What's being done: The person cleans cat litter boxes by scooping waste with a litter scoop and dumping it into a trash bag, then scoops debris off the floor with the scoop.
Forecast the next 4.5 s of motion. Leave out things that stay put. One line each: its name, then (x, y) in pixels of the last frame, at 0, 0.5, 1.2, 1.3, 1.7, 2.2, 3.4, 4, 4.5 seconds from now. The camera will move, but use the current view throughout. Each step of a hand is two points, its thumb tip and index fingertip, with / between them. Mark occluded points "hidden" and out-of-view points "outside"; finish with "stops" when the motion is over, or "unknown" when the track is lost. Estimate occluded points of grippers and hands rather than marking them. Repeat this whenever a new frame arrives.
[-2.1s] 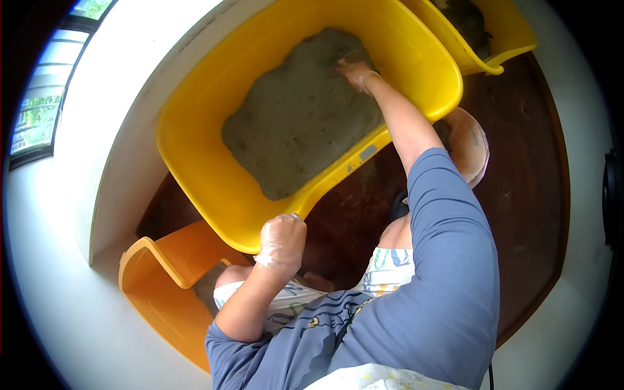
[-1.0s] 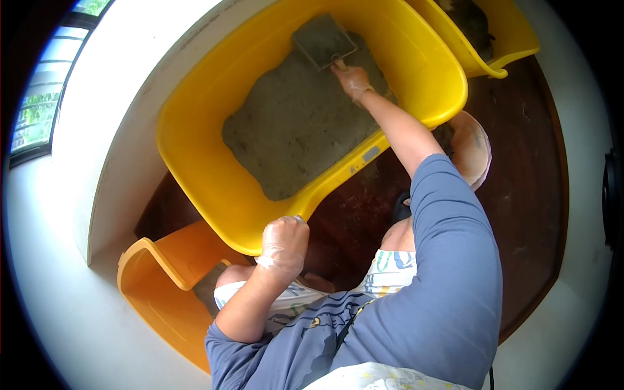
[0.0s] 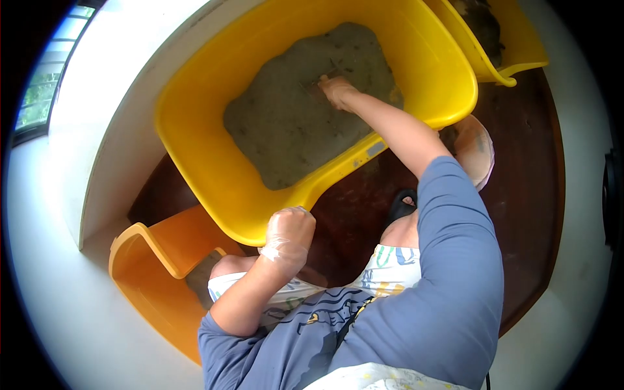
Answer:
metal litter scoop with wooden handle: (318, 78) (310, 58) (304, 56) (304, 60) (273, 134) (261, 110) (284, 88) (283, 86) (409, 68)
right hand: (320, 80)/(327, 95) (316, 78)/(322, 84) (312, 79)/(321, 85) (310, 86)/(319, 91) (278, 149)/(283, 160) (260, 124)/(268, 128) (289, 110)/(297, 116) (294, 106)/(305, 115) (443, 106)/(451, 130)

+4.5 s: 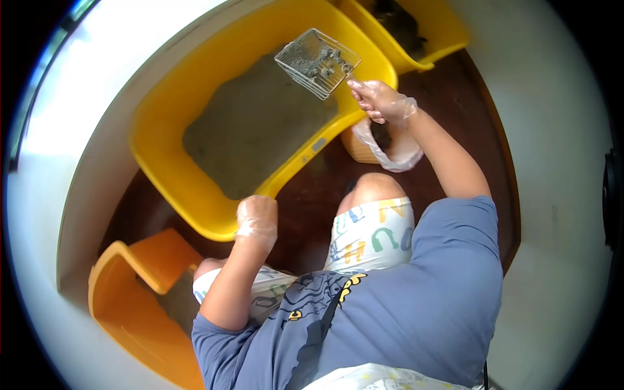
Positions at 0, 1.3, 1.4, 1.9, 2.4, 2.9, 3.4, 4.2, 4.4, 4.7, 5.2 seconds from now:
metal litter scoop with wooden handle: (321, 65) (420, 90) (399, 69) (295, 106) (292, 81) (291, 64) (278, 55) (261, 100) (293, 96) (312, 91) (291, 109)
right hand: (350, 85)/(361, 100) (440, 97)/(456, 102) (421, 80)/(433, 83) (305, 106)/(311, 112) (300, 82)/(306, 86) (294, 75)/(300, 78) (283, 72)/(290, 77) (278, 103)/(287, 102) (304, 97)/(312, 95) (321, 93)/(323, 82) (311, 100)/(306, 93)

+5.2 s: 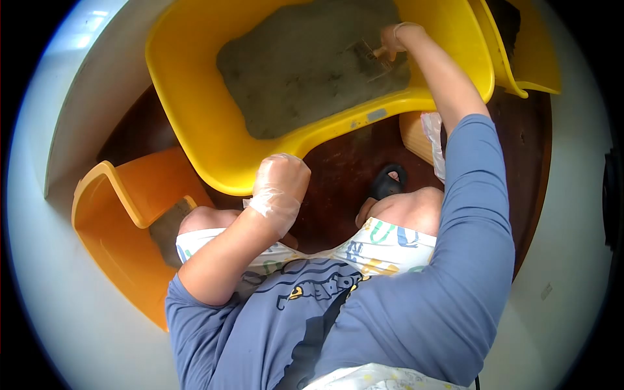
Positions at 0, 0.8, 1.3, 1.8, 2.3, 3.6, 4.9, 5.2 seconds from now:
metal litter scoop with wooden handle: (367, 59) (388, 70) (312, 95) (275, 97) (271, 94) (290, 99) (256, 33) (264, 27)
right hand: (395, 61)/(391, 50) (414, 64)/(415, 59) (337, 92)/(339, 91) (301, 94)/(303, 93) (302, 99)/(306, 98) (309, 106)/(322, 102) (257, 55)/(266, 65) (267, 50)/(277, 59)

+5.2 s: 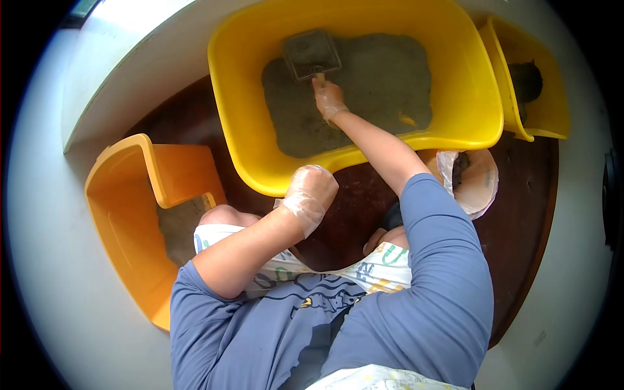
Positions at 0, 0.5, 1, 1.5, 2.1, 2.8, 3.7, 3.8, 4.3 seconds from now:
metal litter scoop with wooden handle: (313, 58) (314, 66) (325, 68) (495, 121) (486, 193) (548, 157) (338, 118) (334, 113) (317, 87)
left hand: (316, 187)/(313, 187) (314, 189)/(311, 190) (314, 189)/(313, 188) (321, 193)/(321, 195) (322, 193)/(319, 193) (314, 199)/(320, 198) (322, 197)/(320, 197) (325, 198)/(323, 200) (324, 195)/(322, 191)
right hand: (312, 79)/(318, 89) (322, 84)/(330, 93) (336, 84)/(344, 100) (513, 158)/(511, 181) (497, 206)/(499, 218) (558, 180)/(562, 190) (341, 126)/(347, 137) (330, 126)/(334, 133) (315, 99)/(319, 105)

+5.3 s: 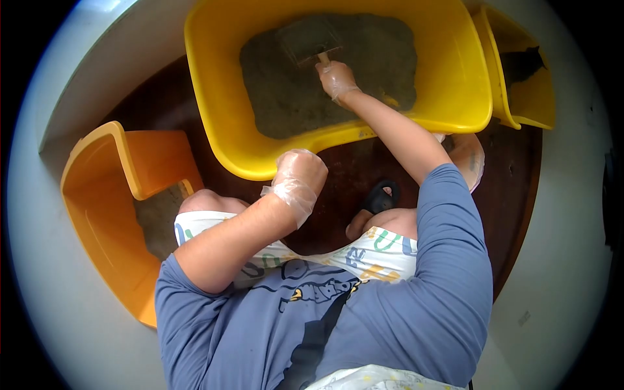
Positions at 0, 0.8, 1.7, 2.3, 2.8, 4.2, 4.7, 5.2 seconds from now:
metal litter scoop with wooden handle: (312, 43) (356, 90) (301, 107) (313, 73) (305, 74) (466, 98) (486, 178) (486, 174)
left hand: (302, 176)/(299, 177) (301, 176)/(299, 177) (303, 176)/(299, 176) (302, 176)/(299, 175) (300, 176)/(296, 176) (307, 173)/(304, 177) (316, 178)/(304, 173) (316, 177)/(302, 172)
right hand: (316, 66)/(323, 72) (382, 95)/(395, 95) (320, 117)/(325, 110) (335, 87)/(343, 80) (330, 91)/(338, 84) (488, 141)/(489, 147) (493, 202)/(496, 208) (495, 204)/(496, 200)

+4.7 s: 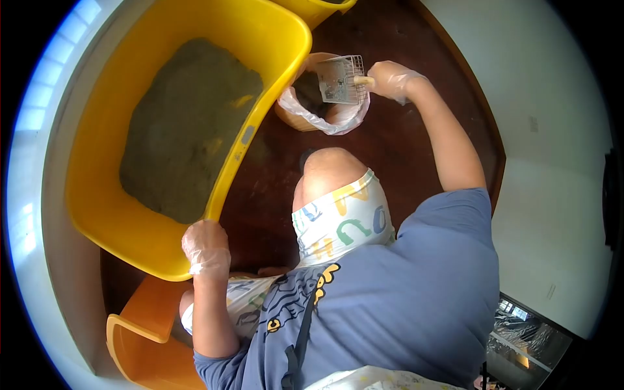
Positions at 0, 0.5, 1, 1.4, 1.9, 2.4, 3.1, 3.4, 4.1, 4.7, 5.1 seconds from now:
metal litter scoop with wooden handle: (343, 80) (333, 80) (194, 50) (173, 93) (206, 79) (198, 81) (157, 160) (180, 135) (213, 83) (198, 63) (183, 57)
right hand: (372, 89)/(381, 90) (367, 92)/(367, 87) (223, 47)/(232, 38) (197, 91)/(195, 90) (222, 71)/(223, 70) (233, 75)/(219, 75) (179, 155)/(178, 153) (203, 117)/(205, 116) (226, 80)/(232, 76) (205, 70)/(215, 72) (202, 71)/(209, 72)

